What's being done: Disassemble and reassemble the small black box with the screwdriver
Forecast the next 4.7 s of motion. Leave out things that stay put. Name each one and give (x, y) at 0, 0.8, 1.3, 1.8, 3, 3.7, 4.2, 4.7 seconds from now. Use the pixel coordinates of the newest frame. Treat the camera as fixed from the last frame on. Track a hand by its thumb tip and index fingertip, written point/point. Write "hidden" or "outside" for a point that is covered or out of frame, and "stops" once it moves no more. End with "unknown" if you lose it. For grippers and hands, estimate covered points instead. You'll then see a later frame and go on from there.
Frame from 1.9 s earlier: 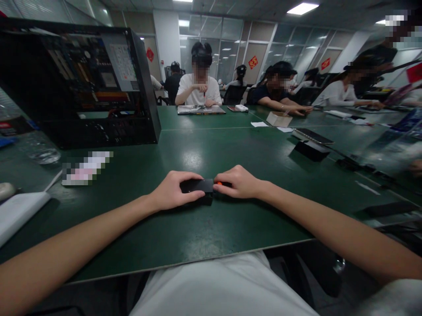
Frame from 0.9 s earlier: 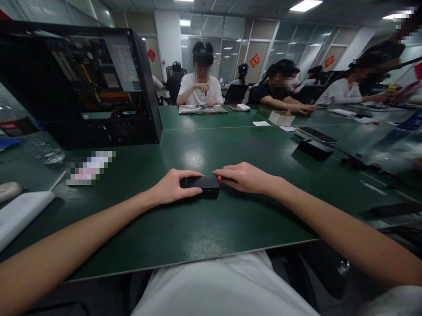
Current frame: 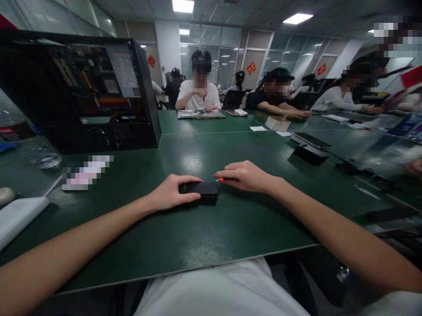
orange and black screwdriver: (222, 180) (214, 181) (221, 174) (216, 176) (188, 215) stops
black box base with circuit board: (202, 196) (200, 197) (198, 194) (198, 194) (353, 178) stops
black box lid: (200, 187) (198, 188) (196, 174) (193, 179) (207, 197) (210, 205) (352, 146) (350, 170)
left hand: (201, 197)/(204, 184) (200, 197)/(204, 184) (194, 174)/(196, 180) (189, 176)/(187, 177) (203, 189)/(206, 190) (205, 200)/(209, 196) (204, 200)/(205, 201) (203, 199)/(203, 204)
right hand: (223, 181)/(214, 178) (216, 186)/(205, 181) (223, 178)/(215, 174) (216, 180)/(212, 175) (350, 181)/(358, 178) (205, 193)/(198, 208) (352, 155)/(354, 145) (353, 174)/(354, 171)

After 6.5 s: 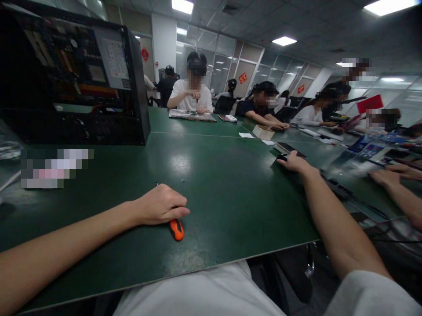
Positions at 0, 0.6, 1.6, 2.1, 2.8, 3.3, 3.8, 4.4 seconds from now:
orange and black screwdriver: (175, 225) (175, 225) (215, 169) (209, 172) (211, 174) (220, 181) (225, 189) (226, 196)
black box base with circuit board: hidden (227, 170) (202, 199) stops
black box lid: hidden (227, 163) (201, 192) stops
left hand: (191, 210)/(172, 214) (187, 195)/(174, 206) (203, 203)/(200, 175) (201, 207)/(199, 194) (201, 207)/(199, 194) (205, 204)/(205, 190) stops

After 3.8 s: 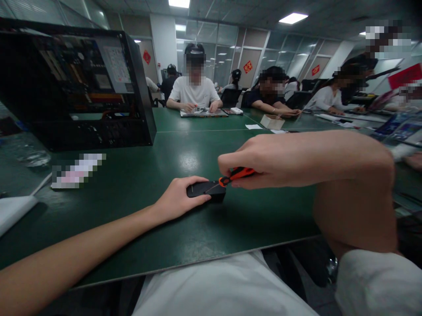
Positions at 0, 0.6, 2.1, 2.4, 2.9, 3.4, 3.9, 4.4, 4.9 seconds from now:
orange and black screwdriver: (226, 180) (228, 187) (206, 167) (206, 168) (220, 161) (220, 158) (214, 161) stops
right hand: (235, 185)/(234, 183) (239, 192)/(235, 189) (207, 170)/(195, 172) (210, 164)/(198, 173) (225, 155)/(223, 162) (225, 152)/(222, 158) (218, 153)/(211, 164) (214, 159)/(202, 169) (211, 157)/(202, 164)

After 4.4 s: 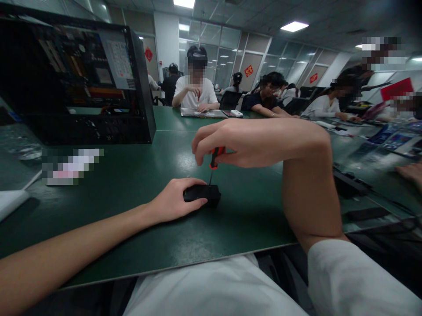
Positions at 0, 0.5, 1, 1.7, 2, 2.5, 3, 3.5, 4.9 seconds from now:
orange and black screwdriver: (214, 163) (216, 163) (220, 163) (234, 173) (234, 174) (238, 179) (225, 182) (224, 186) (215, 188)
right hand: (215, 160)/(203, 170) (213, 158)/(203, 165) (223, 157)/(215, 161) (238, 174)/(236, 179) (240, 176)/(237, 182) (235, 186)/(238, 186) (217, 191)/(227, 188) (218, 195)/(227, 191) (217, 194)/(210, 189)

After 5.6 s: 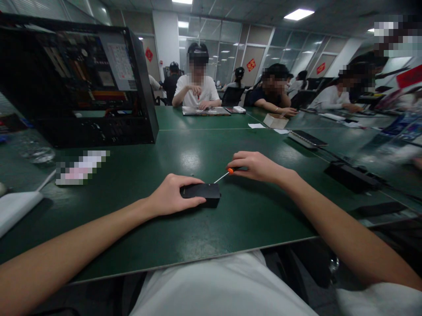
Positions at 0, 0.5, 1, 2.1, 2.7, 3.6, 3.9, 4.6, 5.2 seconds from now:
orange and black screwdriver: (230, 171) (225, 173) (226, 174) (210, 180) (213, 179) (213, 174) (210, 192) stops
black box base with circuit board: (205, 198) (204, 198) (204, 198) (205, 199) (201, 198) (201, 198) (198, 196) (291, 132) (308, 155)
black box lid: (201, 190) (201, 191) (201, 191) (201, 192) (201, 187) (189, 177) (187, 177) (189, 177) (194, 182)
left hand: (205, 201)/(205, 187) (204, 202)/(205, 187) (204, 201)/(206, 187) (204, 202)/(207, 186) (204, 195)/(206, 183) (186, 173)/(187, 171) (184, 172)/(185, 173) (187, 169)/(187, 172) (192, 175)/(193, 175)
right hand: (231, 174)/(227, 171) (227, 176)/(222, 174) (227, 178)/(223, 175) (211, 183)/(205, 179) (215, 184)/(209, 180) (215, 179)/(211, 176) (202, 212)/(194, 185) (286, 137)/(293, 129) (303, 154)/(310, 152)

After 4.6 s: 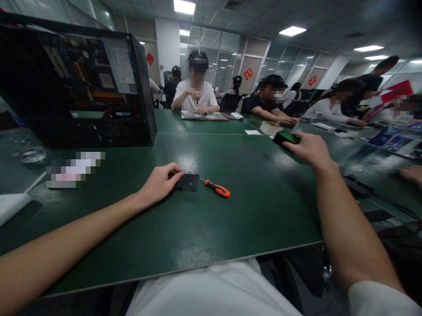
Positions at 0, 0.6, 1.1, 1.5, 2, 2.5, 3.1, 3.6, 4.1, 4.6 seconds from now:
black box base with circuit board: (286, 140) (302, 163) stops
black box lid: (187, 182) (191, 187) (199, 188) (199, 192) (209, 187) (211, 189) (301, 150) (301, 154) stops
left hand: (184, 173)/(184, 176) (189, 180)/(190, 180) (196, 185)/(196, 183) (200, 192)/(199, 186) (199, 194)/(202, 181) (198, 194)/(204, 183) (198, 195)/(205, 189) (198, 195)/(205, 194) stops
right hand: (281, 144)/(288, 137) (297, 161)/(304, 160) (220, 160)/(209, 166) (204, 192)/(196, 201) (212, 182)/(203, 186) (215, 189)/(207, 188) (307, 149)/(306, 147) (304, 158)/(302, 154) (305, 159)/(301, 156) unknown

